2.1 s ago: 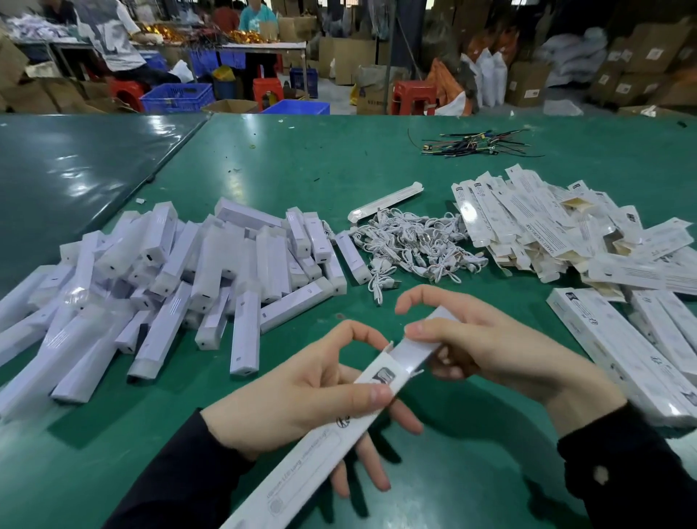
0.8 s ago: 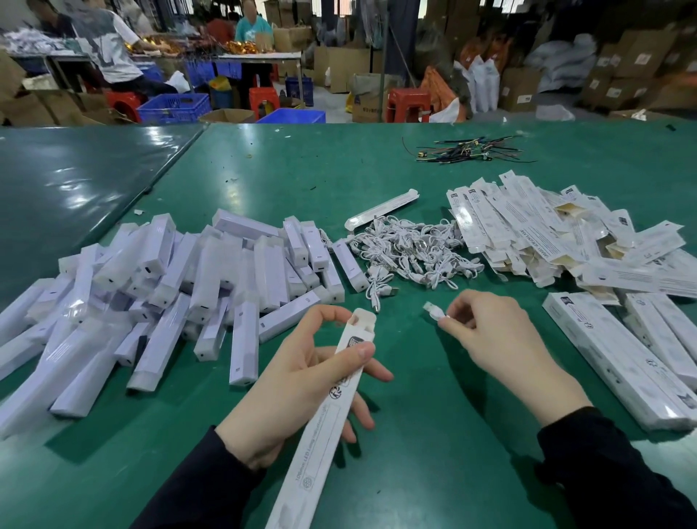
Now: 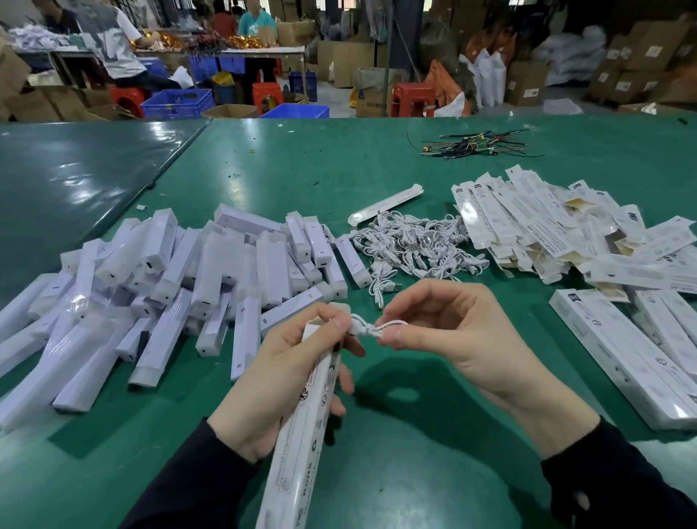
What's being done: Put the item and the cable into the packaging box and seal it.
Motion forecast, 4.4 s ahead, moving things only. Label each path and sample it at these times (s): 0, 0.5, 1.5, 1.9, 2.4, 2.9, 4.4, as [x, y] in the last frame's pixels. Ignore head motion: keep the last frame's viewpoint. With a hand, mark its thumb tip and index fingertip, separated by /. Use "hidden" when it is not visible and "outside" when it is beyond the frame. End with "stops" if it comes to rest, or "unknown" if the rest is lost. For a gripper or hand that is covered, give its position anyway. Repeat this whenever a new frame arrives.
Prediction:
white printed packaging box: [303, 425] [308, 439] [310, 447] [304, 452] [295, 442] [312, 451] [308, 427]
coiled white USB cable: [372, 326] [379, 359] [383, 337] [385, 351] [377, 333] hidden hidden
left hand: [352, 324]/[357, 336] [372, 338]/[400, 351] [370, 379]/[359, 293] [372, 384]/[374, 305] [367, 364]/[385, 319] [382, 381]/[376, 351] [358, 326]/[371, 327]
right hand: [388, 347]/[389, 324] [381, 387]/[351, 334] [393, 342]/[380, 320] [389, 355]/[381, 341] [386, 328]/[375, 322] [376, 364]/[375, 359] [357, 334]/[347, 333]

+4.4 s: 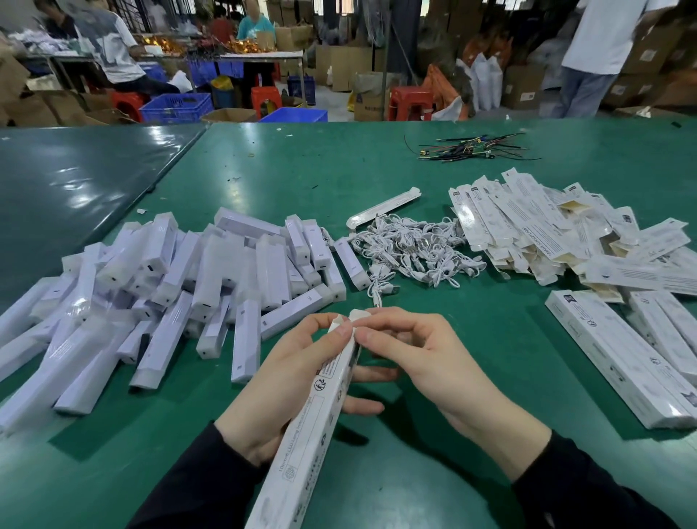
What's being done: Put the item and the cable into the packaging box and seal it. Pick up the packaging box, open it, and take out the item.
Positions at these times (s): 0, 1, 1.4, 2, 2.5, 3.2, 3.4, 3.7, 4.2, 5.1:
white printed packaging box: [307, 428] [336, 435] [346, 431] [313, 412] [332, 338] [437, 301] [552, 298] [582, 331] [599, 342] [599, 342]
white bar lamp: [246, 339] [246, 339] [246, 339] [246, 339] [246, 339] [246, 339] hidden hidden hidden [217, 332]
left hand: [356, 327]/[369, 328] [374, 353]/[369, 349] [377, 361]/[362, 338] [355, 333]/[347, 308] [310, 308]/[355, 324] [312, 304]/[323, 294] [294, 303]/[306, 302] [263, 320]/[254, 302] [261, 336]/[261, 313] [313, 332]/[289, 330]
right hand: [355, 336]/[345, 334] [368, 326]/[359, 327] [365, 338]/[360, 333] [353, 336]/[335, 323] [405, 310]/[400, 279] [435, 325]/[434, 288] [546, 319]/[545, 291] [577, 352]/[577, 324] [410, 325]/[403, 295] [514, 261]/[525, 227]

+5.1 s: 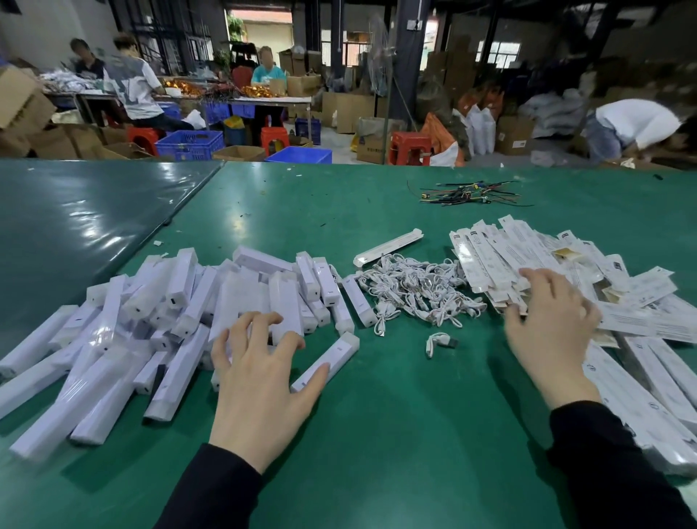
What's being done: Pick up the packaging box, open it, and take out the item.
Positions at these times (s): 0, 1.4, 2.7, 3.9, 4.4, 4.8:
white printed packaging box: [389, 248] [371, 241] [384, 407] [402, 414] [387, 411] [394, 413]
white bar lamp: [234, 365] [231, 400] [258, 389] stops
left hand: [323, 368]/[299, 365] [325, 368]/[317, 373] [415, 434]/[420, 412] [421, 441]/[421, 395] [412, 437]/[413, 365] unknown
right hand: [512, 304]/[522, 273] [369, 255]/[365, 268] [373, 374]/[366, 370] [365, 386]/[383, 369] [382, 364]/[367, 359] [382, 371]/[391, 316]

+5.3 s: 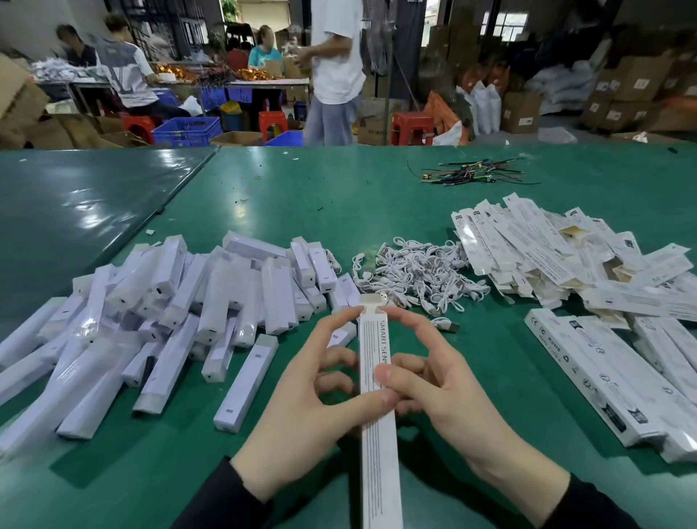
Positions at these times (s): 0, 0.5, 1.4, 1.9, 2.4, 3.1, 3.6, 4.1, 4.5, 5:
white printed packaging box: [378, 414] [383, 430] [388, 428] [400, 438] [396, 445] [397, 450] [389, 451] [366, 452] [341, 447] [293, 393]
left hand: [407, 405]/[372, 310] [387, 399]/[369, 340] [395, 404]/[383, 331] [405, 408]/[389, 359] [393, 407]/[399, 360] [397, 412]/[393, 388] [392, 409]/[367, 367] [391, 409]/[367, 360] [375, 388]/[365, 351] [364, 347]/[374, 350]
right hand: [375, 377]/[375, 317] [372, 376]/[363, 333] [397, 344]/[386, 335] [389, 358]/[386, 355] [390, 361]/[399, 353] [389, 348]/[368, 349] [386, 361]/[372, 361] [390, 372]/[376, 369] [383, 366]/[368, 365] [383, 350]/[363, 347]

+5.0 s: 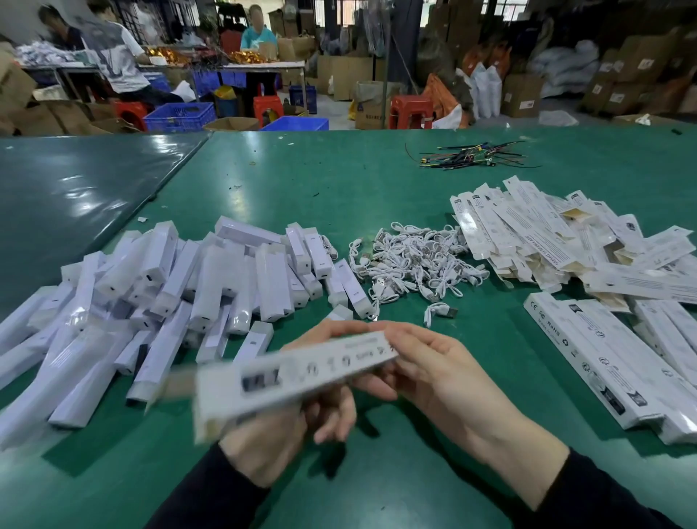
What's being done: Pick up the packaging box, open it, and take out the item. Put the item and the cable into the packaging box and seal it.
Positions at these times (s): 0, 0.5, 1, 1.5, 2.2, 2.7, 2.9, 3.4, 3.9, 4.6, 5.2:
white printed packaging box: [289, 378] [297, 320] [281, 358] [305, 381] [335, 422] [333, 438] [330, 435] [322, 437] [323, 443] [324, 440] [334, 430]
white bar lamp: [338, 316] [338, 316] [329, 341] [423, 297] [466, 290] [440, 298] [435, 307] [440, 338] [455, 343] [430, 334] hidden
left hand: [360, 332]/[371, 335] [315, 299]/[307, 288] [266, 282]/[312, 304] [299, 300]/[349, 327] [379, 371]/[383, 312] [376, 391]/[399, 316] [372, 390]/[397, 330] [367, 386]/[383, 338] [379, 405]/[394, 332] [383, 399]/[390, 335] [386, 390]/[387, 331]
right hand: [379, 334]/[359, 331] [370, 340]/[367, 366] [328, 345]/[302, 321] [425, 299]/[416, 283] [476, 278]/[468, 265] [444, 290]/[420, 281] [435, 299]/[419, 281] [426, 351]/[409, 322] [438, 374]/[423, 335] [440, 342]/[439, 298] [391, 346]/[391, 353]

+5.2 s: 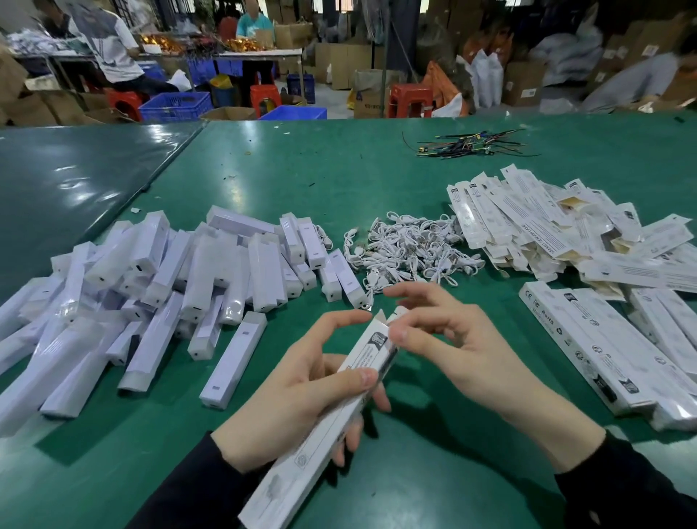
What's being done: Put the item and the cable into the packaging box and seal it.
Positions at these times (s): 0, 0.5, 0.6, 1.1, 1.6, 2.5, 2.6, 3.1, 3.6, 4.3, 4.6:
white printed packaging box: [325, 420] [346, 431] [338, 427] [316, 407] [319, 416] [323, 440] [321, 439] [323, 447] [327, 453] [327, 441] [324, 438]
coiled white USB cable: [426, 306] [426, 306] [426, 306] [370, 369] [361, 376] [398, 336] [394, 343] hidden hidden hidden hidden
left hand: [377, 380]/[379, 321] [402, 392]/[401, 348] [388, 378]/[389, 349] [359, 357]/[350, 348] [369, 379]/[356, 355] [397, 408]/[383, 402] [395, 408]/[383, 395] [400, 424]/[397, 403] [404, 437]/[403, 417] [399, 415]/[389, 397] [395, 405]/[380, 396]
right hand: [382, 336]/[383, 343] [424, 290]/[412, 297] [443, 307]/[434, 285] [385, 361]/[390, 347] [372, 362]/[365, 347] [405, 331]/[395, 325] [399, 338]/[390, 336] [398, 347]/[393, 361] [389, 365]/[394, 374] [394, 357]/[386, 354] [397, 337]/[389, 357]

